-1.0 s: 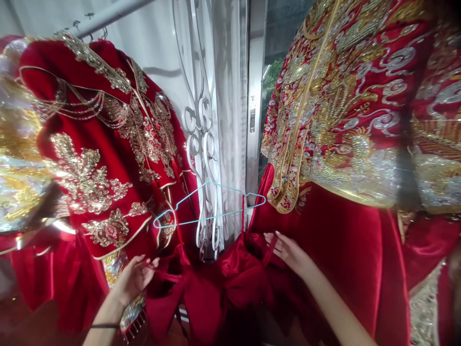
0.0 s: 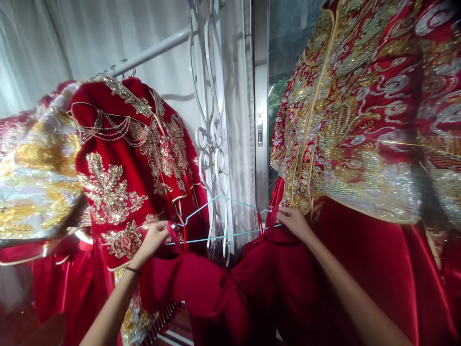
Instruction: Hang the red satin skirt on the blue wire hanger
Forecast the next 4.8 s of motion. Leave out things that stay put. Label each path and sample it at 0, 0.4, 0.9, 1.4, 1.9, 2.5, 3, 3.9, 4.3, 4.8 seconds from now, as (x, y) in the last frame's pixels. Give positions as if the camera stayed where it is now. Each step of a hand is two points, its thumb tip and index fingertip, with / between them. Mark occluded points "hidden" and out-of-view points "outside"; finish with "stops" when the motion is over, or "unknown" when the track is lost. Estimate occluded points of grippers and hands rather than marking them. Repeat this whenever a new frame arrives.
red satin skirt: (230, 293) (235, 296) (229, 297) (225, 292) (220, 282) (227, 274) (223, 271) (225, 285) (227, 293) (227, 293)
blue wire hanger: (222, 221) (223, 221) (222, 217) (220, 218) (226, 215) (225, 215) (221, 213) (215, 213) stops
left hand: (176, 226)/(175, 233) (186, 230)/(182, 234) (169, 258)/(175, 247) (165, 230)/(170, 228) (180, 223)/(181, 215) (258, 216)/(257, 219) (254, 217)/(256, 221) (167, 287)/(165, 278) unknown
right hand: (273, 214)/(270, 217) (261, 218)/(261, 220) (189, 219)/(186, 216) (180, 226)/(183, 228) (185, 220)/(183, 220) (279, 222)/(276, 225) (258, 202)/(255, 201) (277, 217)/(274, 214) unknown

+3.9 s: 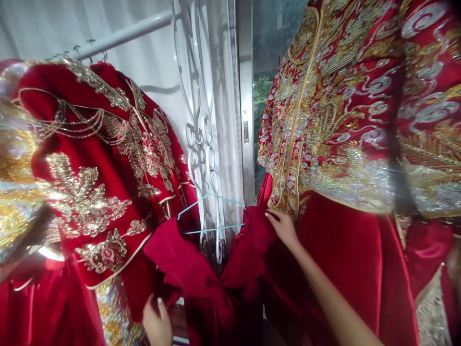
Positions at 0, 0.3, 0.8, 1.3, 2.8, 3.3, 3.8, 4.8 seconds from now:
red satin skirt: (220, 284) (221, 291) (221, 291) (221, 291) (223, 314) (220, 324) (217, 336) (224, 294)

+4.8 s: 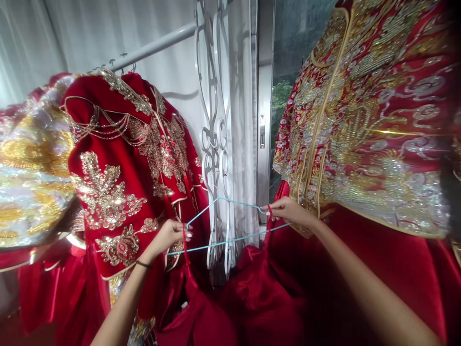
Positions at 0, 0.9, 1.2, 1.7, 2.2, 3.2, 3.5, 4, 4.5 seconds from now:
red satin skirt: (230, 306) (231, 323) (232, 329) (230, 302) (235, 301) (221, 296) (224, 288) (226, 288) (229, 286)
left hand: (191, 235)/(190, 237) (166, 313)/(167, 319) (160, 283)/(164, 282) (168, 238)/(165, 230) (182, 230)/(176, 239) (161, 247)/(162, 247) (184, 229)/(186, 222) (219, 225)/(219, 225) (260, 223)/(260, 222)
right hand: (267, 214)/(269, 219) (292, 290)/(288, 291) (298, 272)/(293, 272) (286, 230)/(285, 221) (268, 221)/(280, 234) (184, 231)/(186, 234) (185, 226)/(184, 233) (276, 224)/(280, 222) (291, 219)/(284, 220)

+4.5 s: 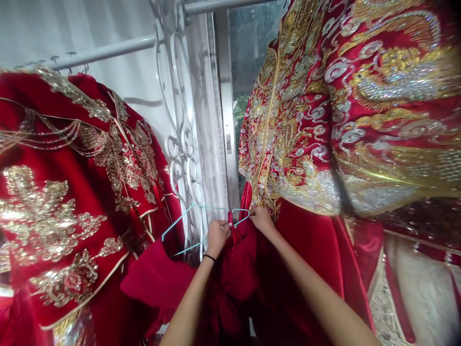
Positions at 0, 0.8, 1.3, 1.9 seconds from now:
red satin skirt: (205, 293) (194, 286) (199, 300) (198, 304)
blue wire hanger: (203, 226) (190, 224) (191, 226) (194, 228)
left hand: (229, 225)/(229, 224) (213, 237)/(215, 234) (156, 238)/(150, 232) (154, 243)/(147, 239)
right hand: (254, 217)/(249, 218) (231, 231)/(233, 216) (225, 222)/(226, 215) (231, 223)/(231, 214)

